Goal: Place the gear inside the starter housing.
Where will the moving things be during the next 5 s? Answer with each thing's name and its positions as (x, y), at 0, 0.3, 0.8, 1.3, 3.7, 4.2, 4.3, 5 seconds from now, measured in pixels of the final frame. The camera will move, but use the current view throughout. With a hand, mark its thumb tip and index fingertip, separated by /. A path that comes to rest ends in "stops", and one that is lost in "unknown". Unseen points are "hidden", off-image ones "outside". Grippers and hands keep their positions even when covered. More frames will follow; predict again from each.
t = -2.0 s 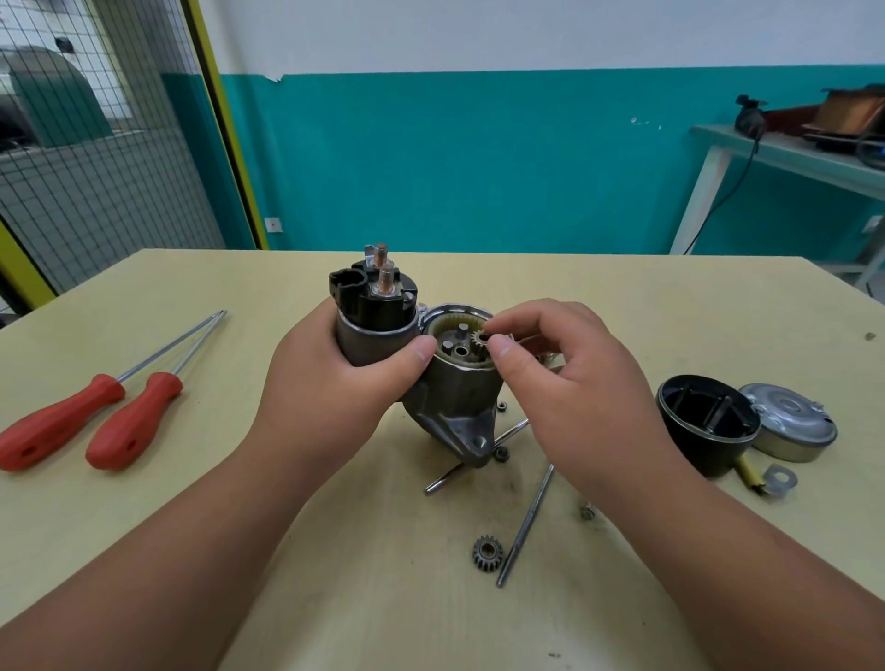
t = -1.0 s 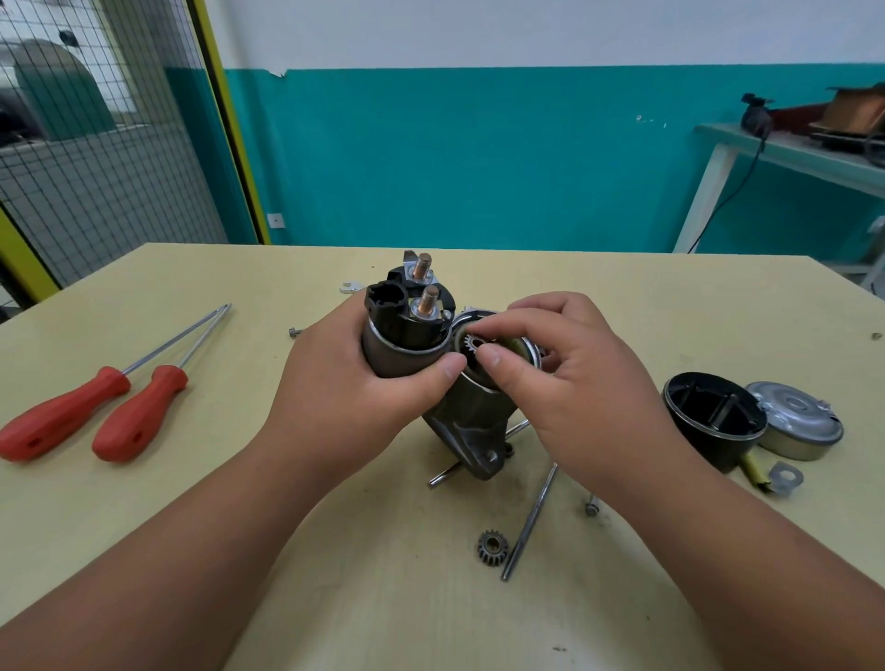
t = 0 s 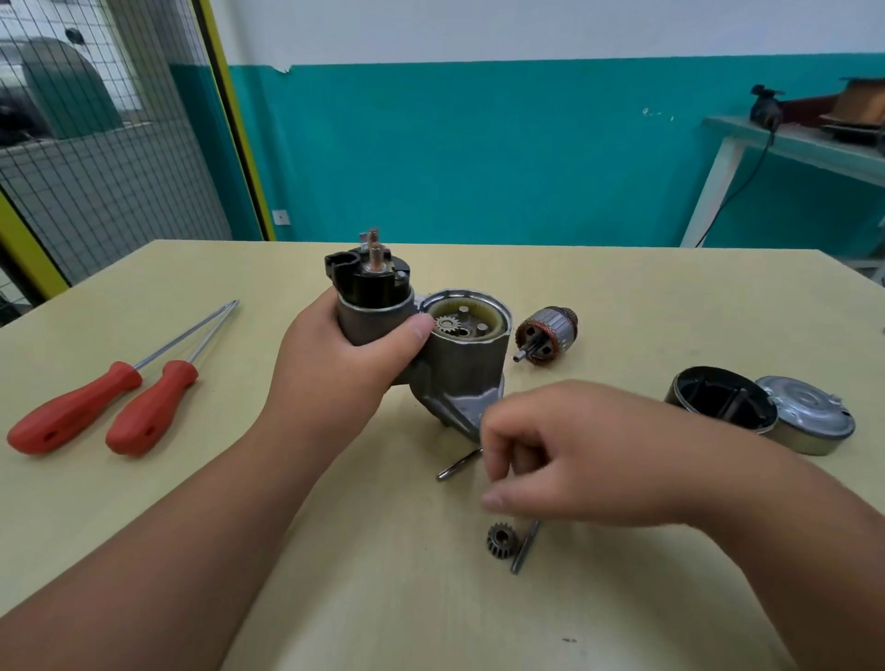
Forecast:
starter housing with solenoid: (426, 340) (419, 341) (441, 356) (462, 362) (340, 331) (353, 334) (356, 334) (378, 339)
small planet gear: (448, 327) (442, 324) (467, 348) (484, 358) hidden hidden hidden (404, 318)
small planet gear: (502, 541) (499, 536) (527, 319) (508, 340) hidden hidden hidden (425, 302)
small planet gear: hidden hidden hidden hidden hidden (739, 387) (739, 387) (676, 313)
black cylindrical stator: (722, 400) (722, 400) (722, 400) (722, 400) (722, 400) (671, 482) (667, 491) (640, 485)
left hand: (424, 321)/(414, 299) (416, 314)/(411, 291) (442, 348)/(423, 314) (470, 360)/(448, 325) (312, 261)/(324, 283) unknown
right hand: (479, 497)/(496, 477) (487, 551)/(475, 513) (518, 335)/(518, 313) (497, 347)/(495, 327) (788, 353)/(777, 351) (652, 527)/(619, 401) (652, 534)/(610, 410) (666, 319)/(673, 322)

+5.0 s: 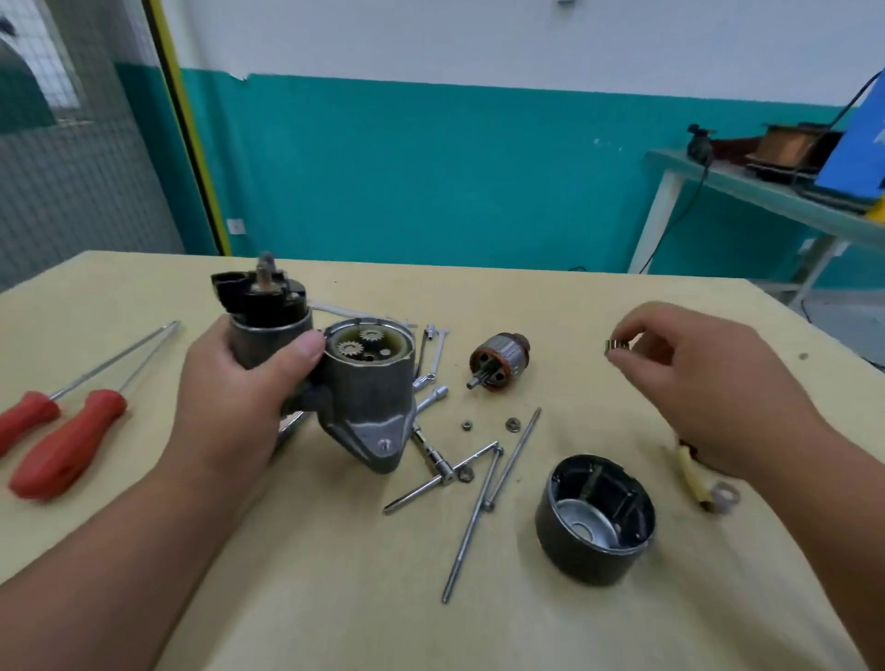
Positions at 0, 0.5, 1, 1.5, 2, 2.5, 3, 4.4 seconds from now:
starter housing with solenoid: (324, 371) (346, 379) (348, 380) (344, 373) (345, 371) (335, 369) (286, 360) (338, 355)
small planet gear: (351, 349) (370, 360) (377, 363) (369, 357) (369, 356) (360, 347) (313, 337) (356, 355)
small planet gear: (372, 335) (391, 344) (393, 346) (389, 341) (390, 340) (380, 334) (333, 329) (374, 347)
small planet gear: (615, 346) (418, 347) (397, 369) (396, 359) (401, 359) (393, 347) (346, 341) (374, 372)
black cylindrical stator: (596, 519) (596, 519) (596, 519) (596, 519) (596, 519) (597, 492) (616, 454) (623, 455)
left hand: (312, 338)/(310, 315) (331, 353)/(326, 322) (338, 359)/(333, 331) (331, 346)/(328, 321) (333, 345)/(327, 313) (316, 337)/(319, 320) (272, 319)/(266, 300) (346, 353)/(326, 294)
right hand: (608, 350)/(614, 353) (419, 353)/(416, 340) (400, 365)/(393, 359) (431, 361)/(398, 364) (591, 346)/(541, 310) (576, 518)/(517, 421) (578, 452)/(553, 406) (695, 323)/(679, 300)

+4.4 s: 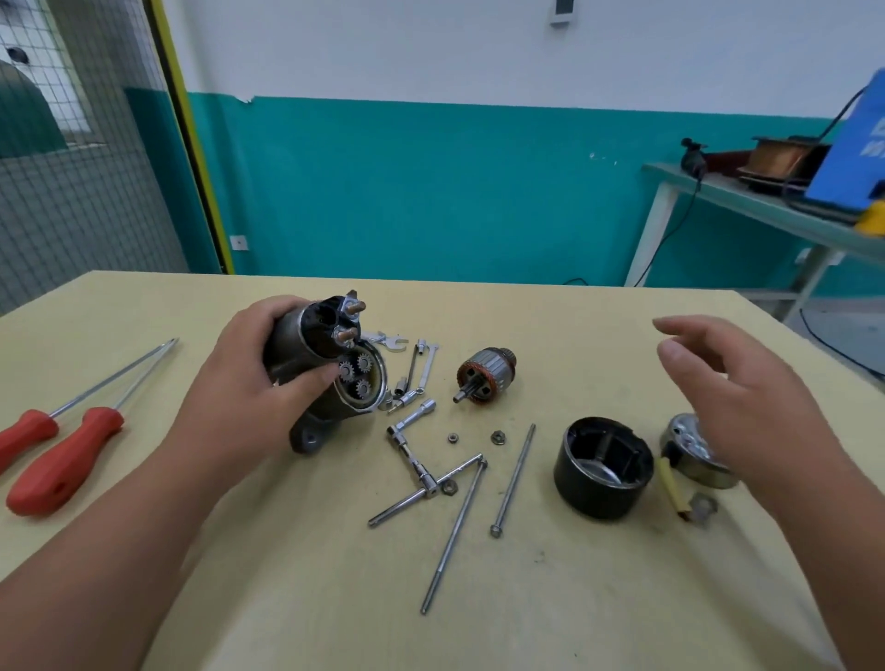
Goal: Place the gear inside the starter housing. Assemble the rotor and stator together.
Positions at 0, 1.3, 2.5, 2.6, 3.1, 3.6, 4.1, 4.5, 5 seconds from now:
black cylindrical stator: (603, 468) (608, 457) (557, 457) (554, 459) (571, 454) (605, 464) (556, 433) (542, 431) (547, 441)
rotor with copper windings: (485, 374) (666, 397) (580, 426) (576, 429) (585, 420) (621, 425) (558, 410) (545, 414) (550, 422)
metal end cap with yellow lead: (697, 451) (697, 451) (697, 451) (697, 451) (697, 451) (697, 451) (697, 451) (695, 443) (704, 337)
left hand: (335, 369)/(315, 313) (649, 487)/(587, 418) (589, 494)/(561, 420) (582, 493)/(555, 421) (619, 504)/(581, 405) (659, 523)/(605, 391) (616, 486)/(551, 393) (606, 477)/(542, 396) (602, 485)/(544, 407)
right hand: (669, 338)/(654, 316) (629, 432)/(638, 371) (573, 453)/(572, 408) (574, 459)/(572, 415) (573, 408)/(539, 379) (628, 387)/(591, 392) (694, 315)/(666, 308) (648, 445)/(645, 388) (734, 305)/(696, 299)

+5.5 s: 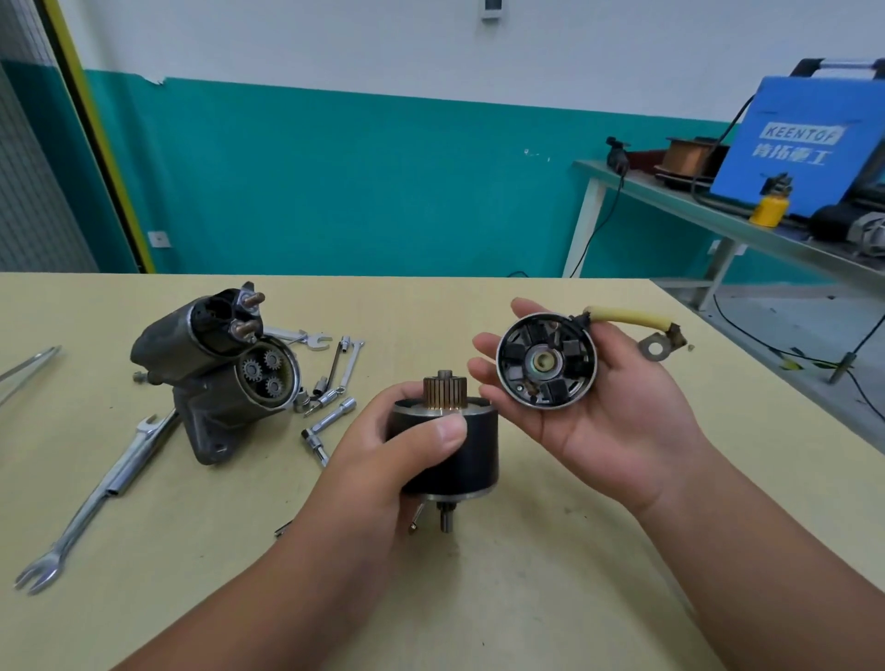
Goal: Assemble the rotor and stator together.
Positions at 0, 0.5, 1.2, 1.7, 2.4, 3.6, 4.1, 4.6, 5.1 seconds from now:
black cylindrical stator: (445, 450) (453, 460) (448, 449) (436, 453) (448, 462) (469, 475) (474, 476) (472, 475) (467, 481)
rotor with copper windings: (445, 393) (456, 399) (447, 391) (449, 397) (469, 407) (490, 419) (437, 538) (438, 536) (426, 538)
metal end cap with yellow lead: (546, 361) (532, 364) (530, 354) (528, 360) (475, 391) (492, 409) (484, 428) stops
left hand: (460, 439)/(459, 404) (459, 443)/(468, 412) (446, 430)/(464, 419) (460, 411)/(483, 423) (437, 380)/(517, 433) (457, 392)/(523, 429) (457, 391)/(525, 436) (468, 391)/(499, 429) (457, 400)/(485, 417)
right hand: (577, 318)/(505, 312) (556, 317)/(489, 312) (598, 293)/(491, 328) (569, 316)/(517, 301) (522, 371)/(475, 325) (512, 364)/(470, 359) (507, 368)/(453, 376) (493, 381)/(443, 379) (490, 390)/(436, 386)

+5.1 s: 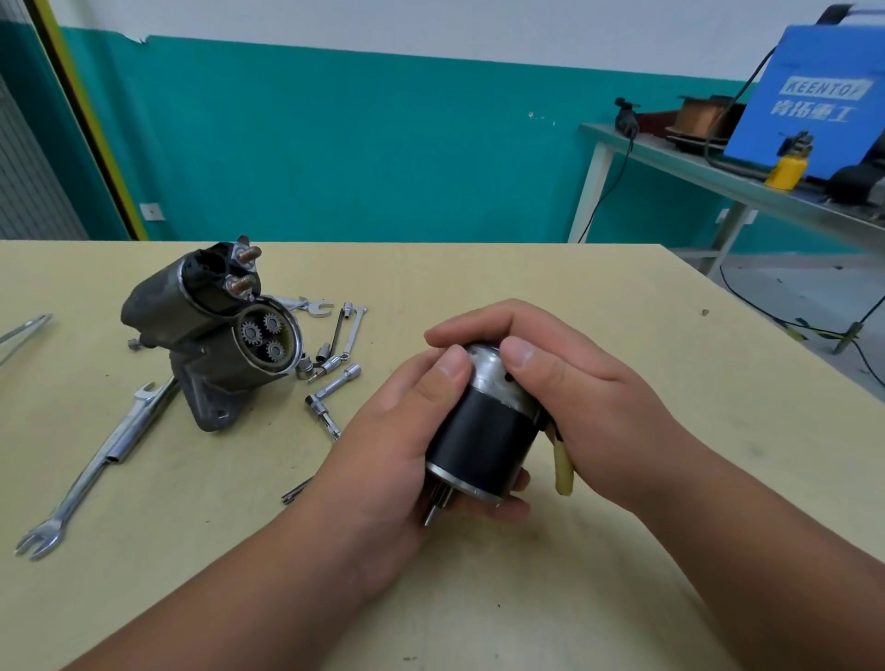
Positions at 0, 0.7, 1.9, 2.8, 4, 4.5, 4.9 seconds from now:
black cylindrical stator: (481, 443) (462, 396) (443, 428) (461, 441) (457, 440) (448, 437) (431, 421)
rotor with copper windings: (440, 501) (469, 478) hidden hidden hidden hidden hidden
metal end cap with yellow lead: (501, 376) (453, 337) (444, 371) (461, 379) (456, 379) (446, 374) (424, 359)
long through bolt: hidden hidden (516, 378) (585, 293) (511, 344) (493, 328) (469, 463)
left hand: (471, 356)/(498, 378) (452, 341)/(468, 336) (498, 427)/(446, 311) (509, 442)/(471, 348) (506, 439)/(470, 347) (491, 420)/(457, 342) (475, 405)/(435, 321)
right hand: (506, 347)/(447, 344) (448, 454)/(444, 286) (536, 394)/(532, 391) (631, 244)/(617, 234) (506, 341)/(497, 333) (515, 333)/(503, 254) (520, 334)/(490, 287)

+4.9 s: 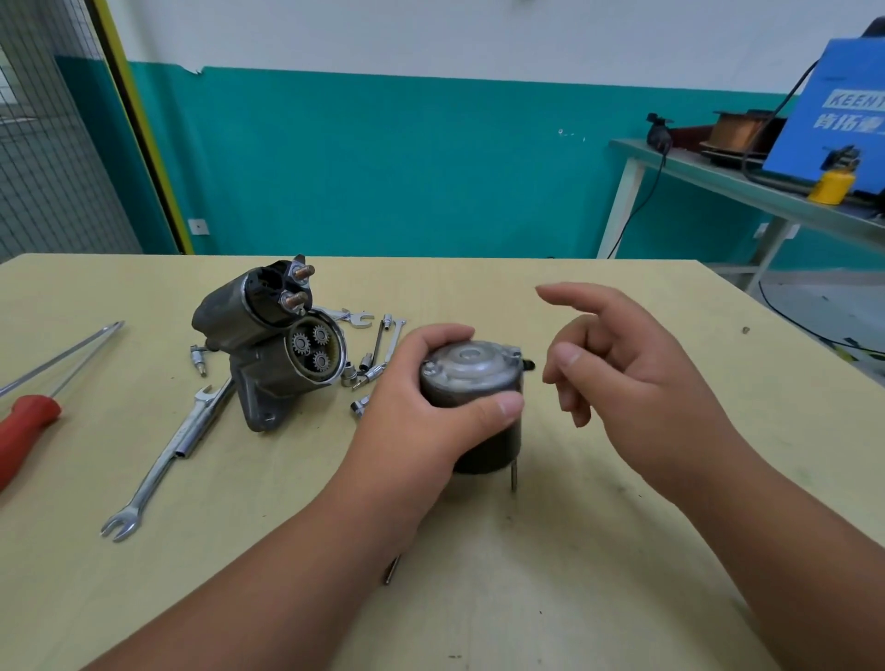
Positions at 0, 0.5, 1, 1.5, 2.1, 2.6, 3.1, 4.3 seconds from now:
black cylindrical stator: (477, 429) (410, 374) (488, 434) (505, 438) (505, 439) (510, 448) stops
metal end cap with yellow lead: (472, 369) (394, 313) (488, 380) (540, 418) (539, 417) (551, 431) stops
long through bolt: (514, 470) (451, 410) (539, 367) (603, 414) (602, 412) (615, 431) stops
long through bolt: (391, 569) (443, 462) (600, 387) (608, 328) (596, 333) (592, 343) (589, 342) (540, 381)
left hand: (521, 414)/(481, 334) (452, 345)/(391, 261) (540, 446)/(499, 334) (587, 489)/(545, 369) (584, 482)/(547, 377) (590, 496)/(558, 385) (592, 497)/(562, 384) (594, 505)/(561, 385)
right hand: (563, 348)/(536, 303) (437, 555)/(434, 520) (596, 385)/(573, 370) (641, 284)/(603, 314) (613, 299)/(580, 319) (592, 308)/(582, 339) (576, 319)/(566, 344) (597, 318)/(577, 332)

